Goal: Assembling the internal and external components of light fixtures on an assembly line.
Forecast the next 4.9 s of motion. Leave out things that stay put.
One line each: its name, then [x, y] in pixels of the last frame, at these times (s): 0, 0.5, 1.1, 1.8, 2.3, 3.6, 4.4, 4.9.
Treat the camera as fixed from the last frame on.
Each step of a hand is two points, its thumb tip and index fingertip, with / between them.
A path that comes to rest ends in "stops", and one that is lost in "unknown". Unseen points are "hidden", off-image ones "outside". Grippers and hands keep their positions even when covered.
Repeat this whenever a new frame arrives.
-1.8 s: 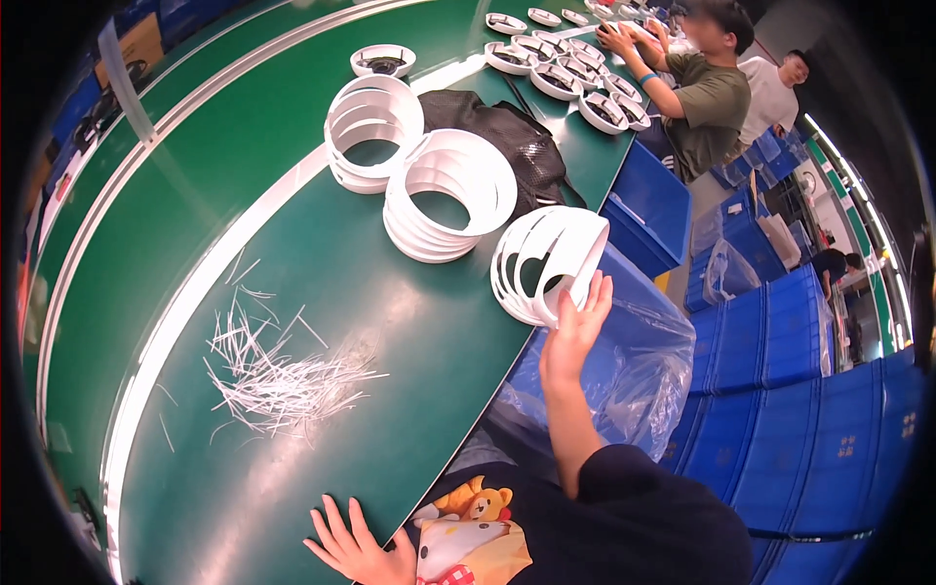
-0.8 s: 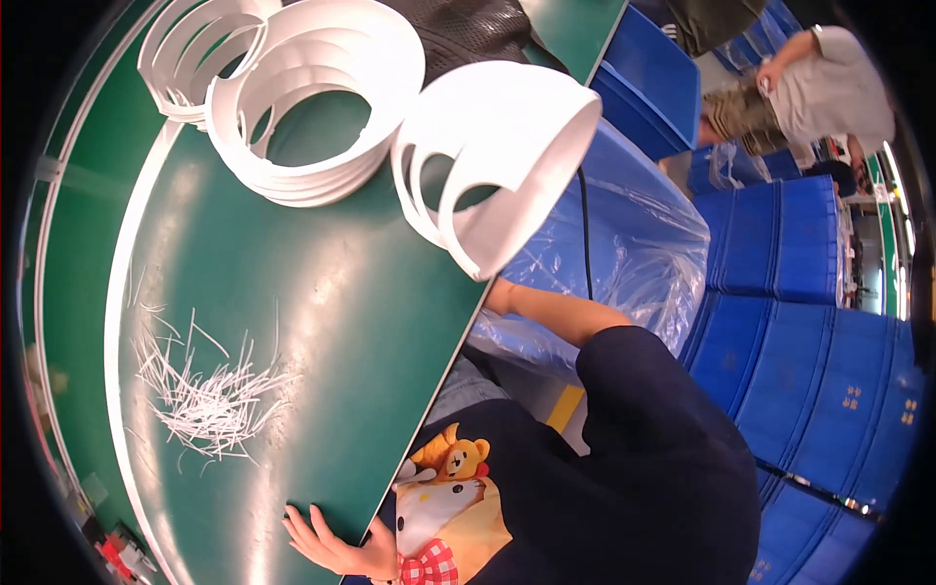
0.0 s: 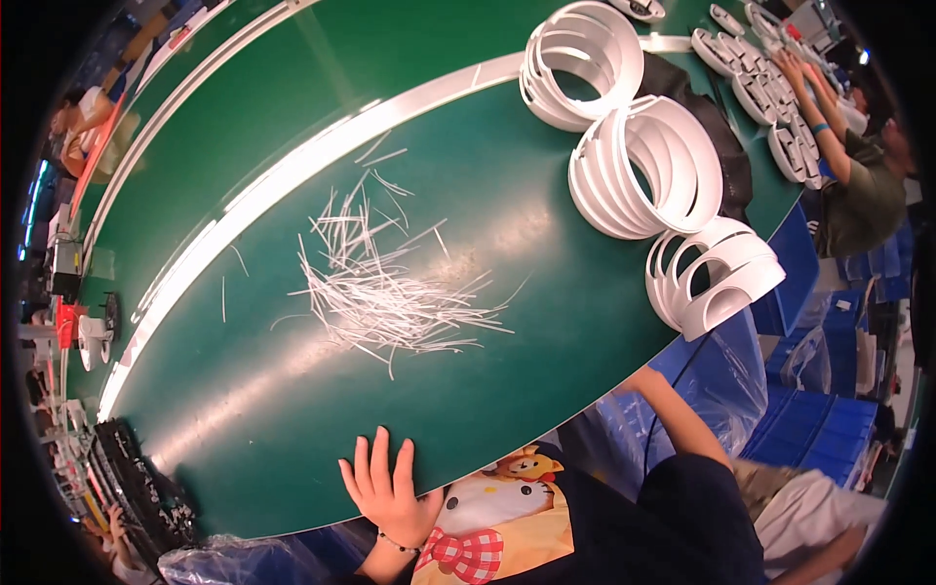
stack of white plastic rings: hidden [632, 479] [500, 107] [451, 128] [474, 109] [456, 103] stops
left hand: [431, 471]/[407, 445] [437, 478]/[424, 443] [440, 476]/[421, 442] [437, 477]/[417, 445] [436, 476]/[417, 444] [389, 472]/[374, 447] [414, 481]/[376, 463] [428, 475]/[411, 447]
right hand: [609, 388]/[598, 353] [687, 478]/[663, 380] [530, 128]/[532, 119] [419, 223]/[494, 74] [430, 141]/[438, 29] [596, 323]/[598, 300] [643, 366]/[648, 342] [616, 352]/[605, 333]

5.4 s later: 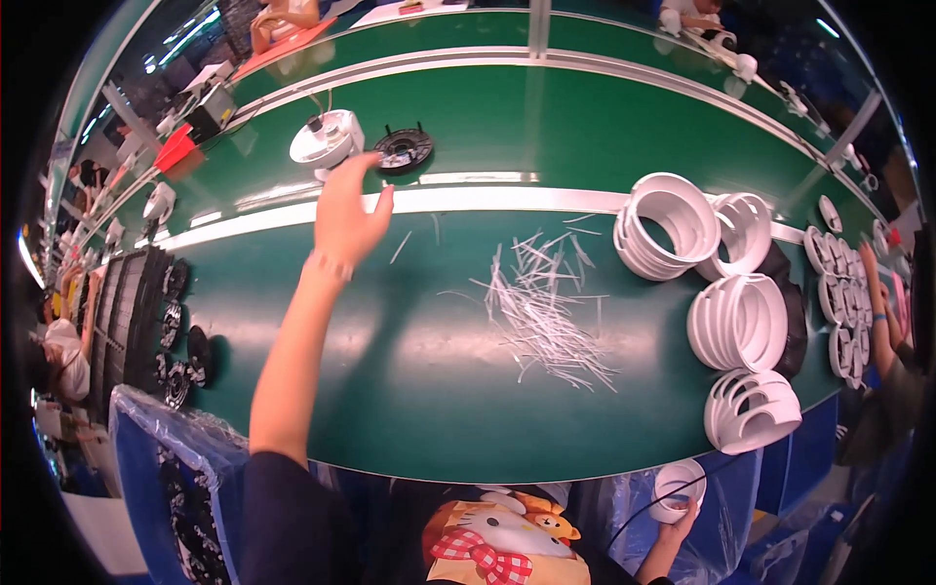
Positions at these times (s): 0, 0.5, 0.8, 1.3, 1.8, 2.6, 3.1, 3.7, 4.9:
stack of white plastic rings: [677, 490] [787, 523] [678, 369] [655, 355] [655, 310] [659, 318] [662, 325] [670, 331] [656, 330]
black disc with circuit board: [404, 149] [403, 145] [295, 238] [221, 280] [213, 278] stops
left hand: [384, 190]/[377, 155] [405, 175]/[393, 156] [311, 269]/[295, 249] [234, 275]/[209, 259] [324, 276]/[317, 244] [641, 269]/[644, 272] [645, 282]/[643, 261] [675, 288]/[662, 263] [524, 506]/[544, 460]
right hand: [694, 498]/[692, 492] [771, 571]/[792, 518] [711, 403]/[699, 372] [676, 372]/[664, 362] [669, 342]/[694, 336] [612, 380]/[704, 367] [618, 395]/[708, 372] [620, 398]/[709, 381] [549, 278]/[554, 275]

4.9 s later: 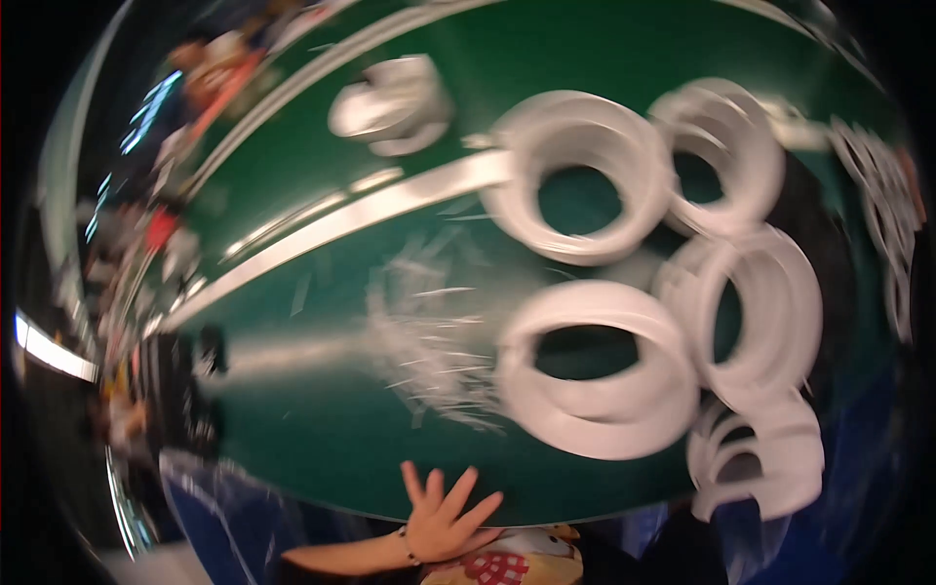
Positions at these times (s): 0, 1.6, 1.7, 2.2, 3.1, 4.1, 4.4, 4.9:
stack of white plastic rings: hidden [616, 525] [598, 509] [615, 512] [587, 503] stops
black disc with circuit board: [211, 351] [211, 351] [211, 351] [211, 351] [211, 351] [242, 345] [284, 362] [281, 415]
white plastic housing ring: hidden hidden hidden hidden [321, 553] [263, 435] [281, 394] [263, 424]
left hand: [497, 530]/[500, 495] [483, 531]/[452, 499] [497, 572]/[458, 514] [574, 510]/[546, 458] [335, 552]/[301, 504] [239, 337]/[228, 333] [308, 346]/[292, 327] [279, 369]/[311, 361]
right hand: [541, 245]/[547, 239] [652, 551]/[655, 514] [616, 534]/[670, 493] [607, 538]/[684, 519] [378, 550]/[305, 549] [318, 449]/[278, 369] [301, 414]/[350, 314] [312, 449]/[293, 359]

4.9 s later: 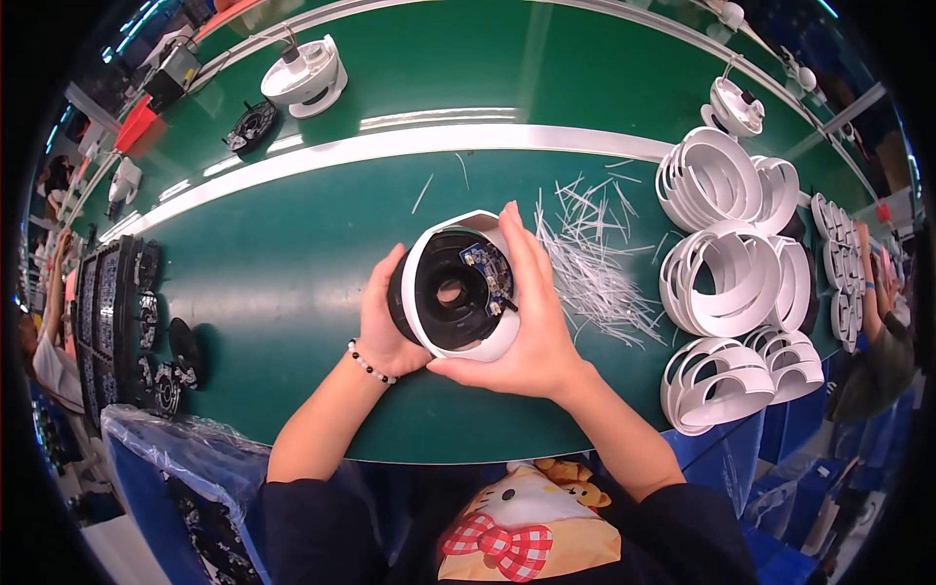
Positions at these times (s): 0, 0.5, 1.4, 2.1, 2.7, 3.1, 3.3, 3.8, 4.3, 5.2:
black disc with circuit board: [449, 290] [444, 287] [447, 310] [467, 241] [637, 92] stops
white plastic housing ring: [459, 287] [450, 294] [444, 308] [472, 233] [638, 91] stops
black disc with circuit board: [252, 126] [252, 126] [252, 126] [252, 126] [252, 126] [252, 126] [396, 91] [392, 153] [375, 199] [444, 289]
white plastic housing ring: hidden hidden hidden hidden [720, 384] [723, 414] [637, 451] [470, 379] [466, 344] [456, 285]
left hand: [397, 242]/[463, 239] [386, 248]/[453, 242] [374, 245]/[471, 249] [388, 212]/[452, 199] [480, 81]/[469, 69] [292, 64]/[273, 58] [341, 93]/[326, 96] [380, 178]/[367, 153] [399, 232]/[367, 188] [397, 232]/[464, 229]
right hand: [444, 357]/[512, 212] [444, 369]/[478, 233] [442, 381]/[478, 232] [411, 368]/[499, 259] [745, 407]/[772, 381] [782, 415]/[799, 405] [718, 428]/[734, 412] [511, 344]/[515, 334] [457, 414]/[488, 287] [446, 362]/[495, 219]

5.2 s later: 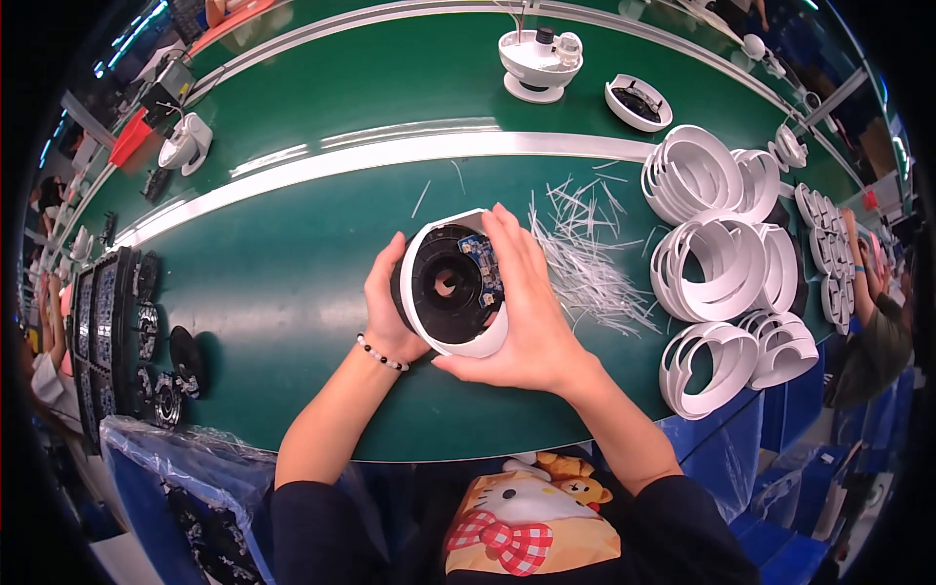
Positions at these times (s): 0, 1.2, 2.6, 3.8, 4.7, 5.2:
black disc with circuit board: [446, 282] [461, 300] hidden hidden [593, 107] [593, 107]
white plastic housing ring: [455, 284] [458, 302] [594, 107] stops
black disc with circuit board: [186, 360] [186, 360] hidden [189, 358] [493, 209] [429, 234]
white plastic housing ring: hidden hidden hidden hidden [706, 361] [589, 407]
left hand: [401, 230]/[464, 225] [397, 273]/[472, 242] [300, 63]/[290, 68] [165, 346]/[166, 293] [426, 184]/[428, 164] [386, 235]/[402, 217]
right hand: [450, 352]/[493, 213] [460, 371]/[487, 231] [606, 526]/[616, 509] [665, 555]/[666, 543] [739, 351]/[753, 332] [649, 371]/[658, 334]

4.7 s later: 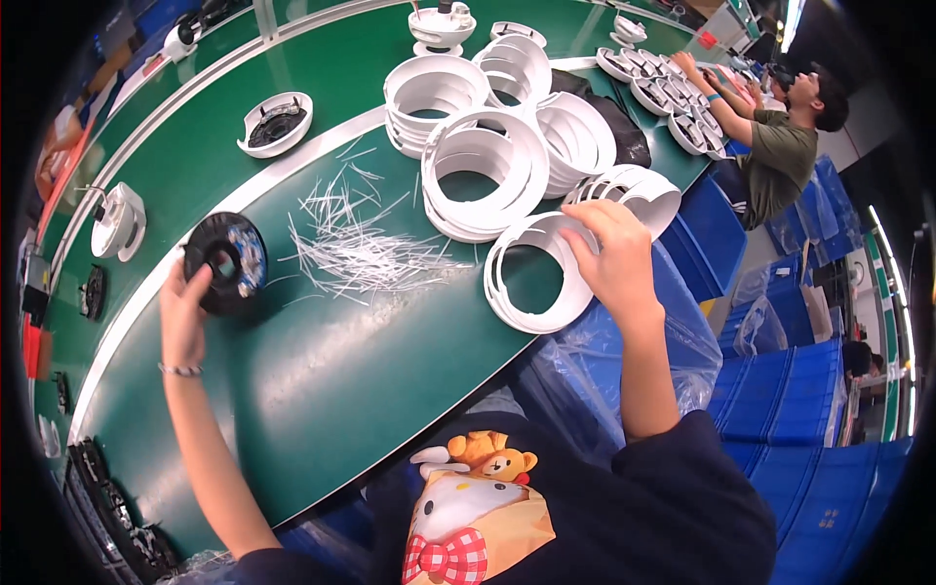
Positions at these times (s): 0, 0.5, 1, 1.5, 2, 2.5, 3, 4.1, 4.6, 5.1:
black disc with circuit board: [225, 263] [221, 305] [200, 302] [219, 318] [228, 348] [208, 347] [221, 353] hidden [127, 247] [127, 247]
white plastic housing ring: [547, 266] [364, 392] [302, 379] [270, 303] [221, 351] [233, 345] [238, 351] [129, 245] stops
black disc with circuit board: [92, 291] [92, 291] [92, 291] [92, 291] [92, 291] [92, 291] [92, 291] [92, 291] [194, 183] [173, 290]
white plastic housing ring: hidden hidden hidden hidden hidden hidden hidden [534, 274] [547, 266] [335, 401]
left hand: [206, 266]/[205, 247] [200, 325]/[208, 302] [216, 326]/[202, 300] [217, 341]/[211, 305] [182, 334]/[228, 301] [186, 344]/[216, 293] [174, 345]/[230, 304] [104, 225]/[89, 219] [186, 187]/[174, 183] [178, 310]/[178, 297]
right hand: [567, 237]/[570, 210] [438, 318]/[412, 280] [363, 428]/[297, 328] [316, 369]/[302, 217] [262, 411]/[212, 276] [251, 411]/[216, 273] [280, 404]/[220, 290] [555, 258]/[557, 224] [612, 242]/[606, 219] [354, 365]/[334, 334]

